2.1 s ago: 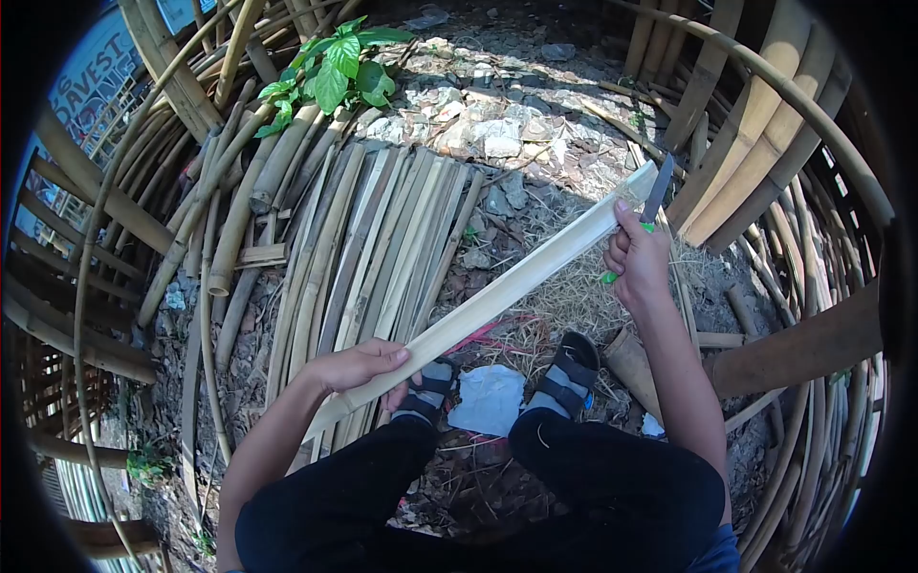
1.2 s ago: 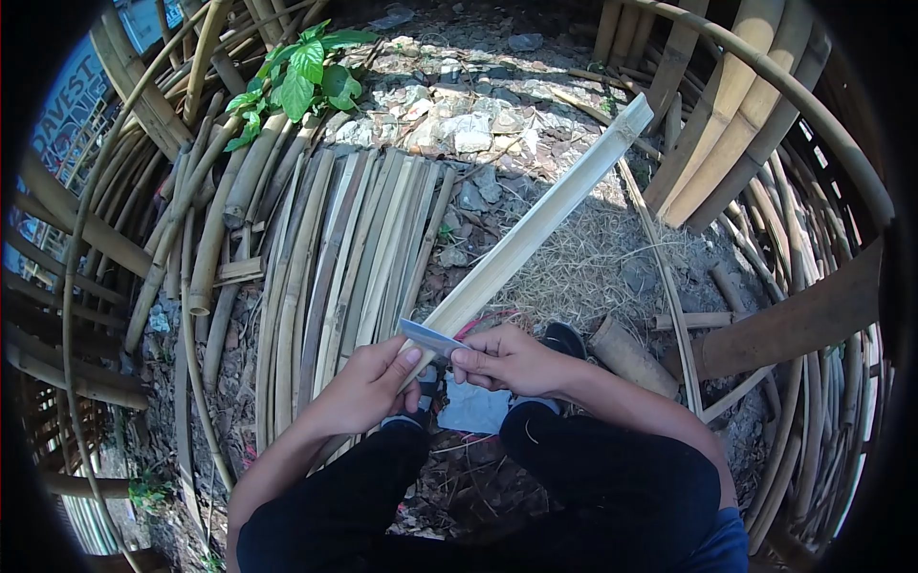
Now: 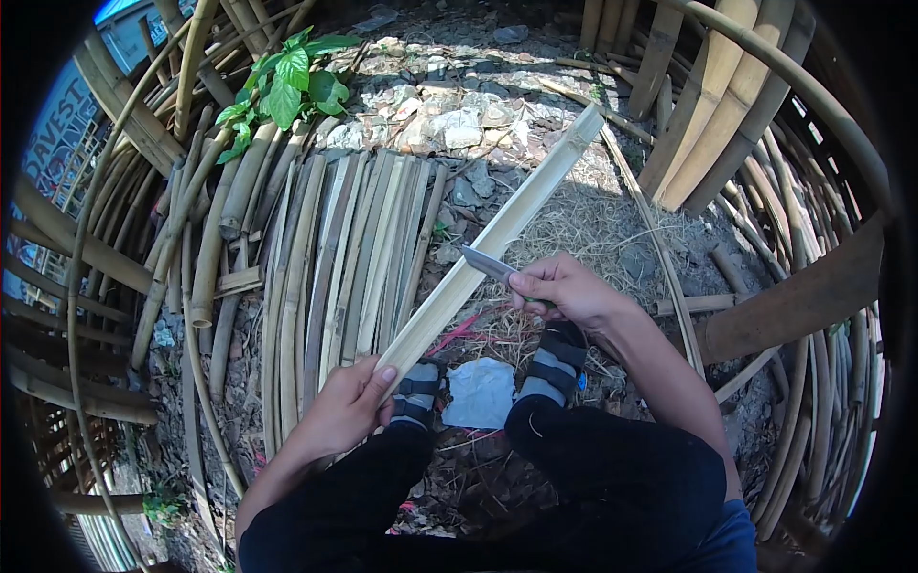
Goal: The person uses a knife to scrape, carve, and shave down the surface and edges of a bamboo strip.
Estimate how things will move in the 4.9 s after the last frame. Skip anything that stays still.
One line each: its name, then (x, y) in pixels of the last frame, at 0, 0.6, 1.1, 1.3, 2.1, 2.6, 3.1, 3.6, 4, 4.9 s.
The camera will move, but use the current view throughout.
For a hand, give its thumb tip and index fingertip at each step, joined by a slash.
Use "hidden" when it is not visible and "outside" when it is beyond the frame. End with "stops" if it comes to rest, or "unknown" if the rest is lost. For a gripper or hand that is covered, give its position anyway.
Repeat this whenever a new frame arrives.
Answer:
long pale bamboo strip: (448, 298) (450, 304) (441, 306) (440, 312) (435, 312) (440, 310) (437, 318) (442, 320) (434, 328) (441, 325)
green-handled knife: (514, 276) (457, 333) (521, 244) (540, 239) (550, 225) (484, 304) (547, 234) (518, 276) (571, 228) (533, 272)
left hand: (390, 363)/(393, 389) (402, 362)/(406, 382) (390, 370)/(394, 392) (386, 375)/(390, 395) (379, 380)/(384, 407) (385, 378)/(389, 408) (383, 385)/(382, 413) (388, 386)/(385, 413) (378, 392)/(380, 417) (383, 390)/(380, 419)
right hand: (510, 278)/(517, 305) (453, 331)/(467, 363) (520, 246)/(527, 276) (539, 240)/(544, 271) (547, 226)/(552, 258) (482, 303)/(491, 335) (546, 232)/(550, 264) (517, 275)/(528, 305) (567, 230)/(574, 260) (536, 261)/(551, 293)

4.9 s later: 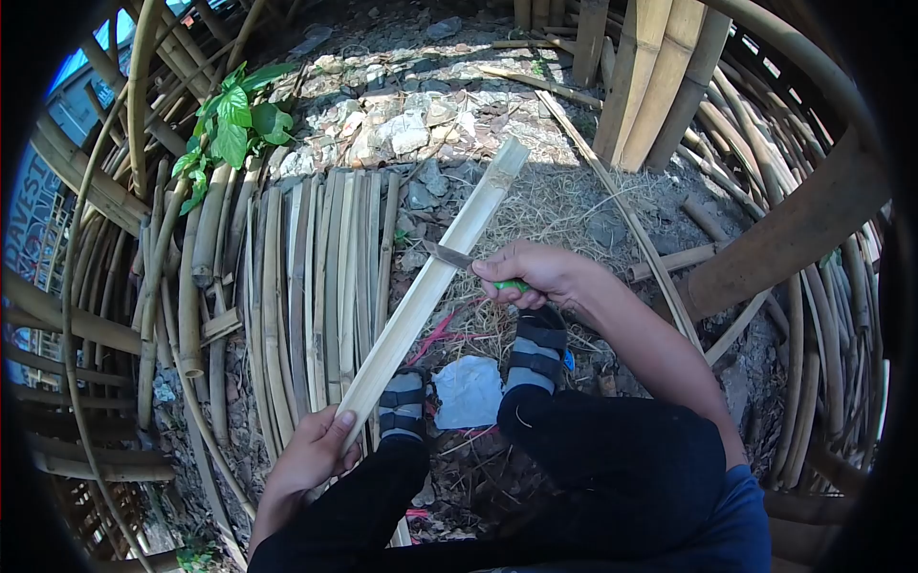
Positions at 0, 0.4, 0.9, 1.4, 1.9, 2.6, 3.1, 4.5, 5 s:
long pale bamboo strip: (397, 337) (395, 345) (392, 328) (415, 338) (417, 316) (388, 300) (398, 319) (406, 284) (463, 311)
green-handled knife: (476, 266) (515, 214) (513, 225) (543, 201) (450, 348) (713, 497) (675, 544) (486, 282) (444, 360)
left hand: (351, 410)/(356, 437) (353, 413)/(359, 441) (352, 392)/(361, 421) (326, 400)/(373, 426) (366, 382)/(375, 406) (347, 368)/(358, 388) (356, 384)/(367, 403) (362, 347)/(372, 382) (413, 371)/(411, 402)
right hand: (476, 255)/(500, 284) (511, 211)/(525, 237) (490, 213)/(489, 237) (516, 188)/(527, 203) (450, 348)/(458, 372) (633, 566)/(713, 447) outside/(680, 511) (484, 289)/(476, 307) (442, 363)/(458, 392)

